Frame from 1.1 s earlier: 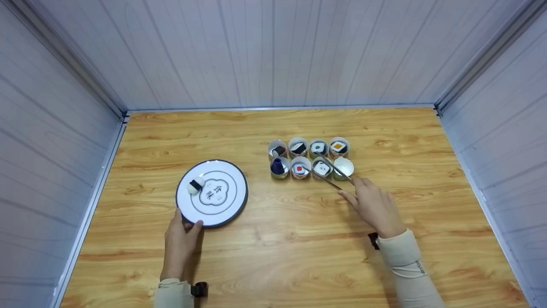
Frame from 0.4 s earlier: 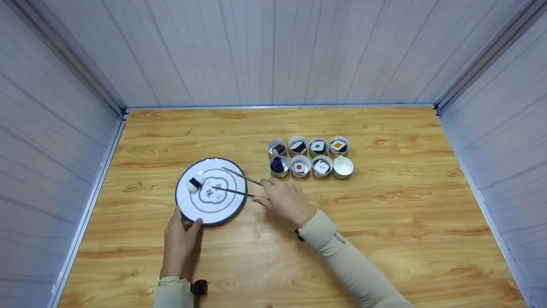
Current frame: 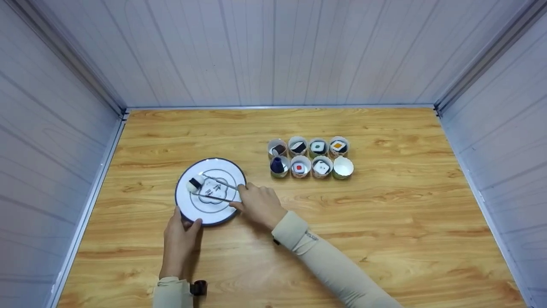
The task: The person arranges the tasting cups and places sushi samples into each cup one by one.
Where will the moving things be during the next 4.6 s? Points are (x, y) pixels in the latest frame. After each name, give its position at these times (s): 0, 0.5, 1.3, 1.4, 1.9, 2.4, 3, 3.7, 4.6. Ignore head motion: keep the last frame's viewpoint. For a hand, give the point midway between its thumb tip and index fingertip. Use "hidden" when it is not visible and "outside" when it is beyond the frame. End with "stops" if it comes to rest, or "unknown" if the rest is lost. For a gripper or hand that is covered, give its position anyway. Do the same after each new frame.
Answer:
metal tongs: (222, 191) (216, 190) (256, 186) (269, 184) (333, 181) (365, 180) (365, 180) (344, 181) (262, 189)
white rice sushi with black seaweed band: (195, 183) (196, 183) (232, 176) (244, 172) (304, 163) (345, 163) (342, 169) stops
right hand: (233, 197) (226, 195) (267, 192) (277, 189) (338, 188) (373, 192) (372, 192) (349, 190) (276, 197)

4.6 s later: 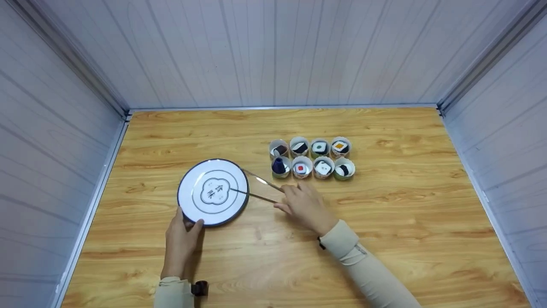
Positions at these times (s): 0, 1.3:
metal tongs: (263, 190) (245, 197)
right hand: (277, 197) (259, 203)

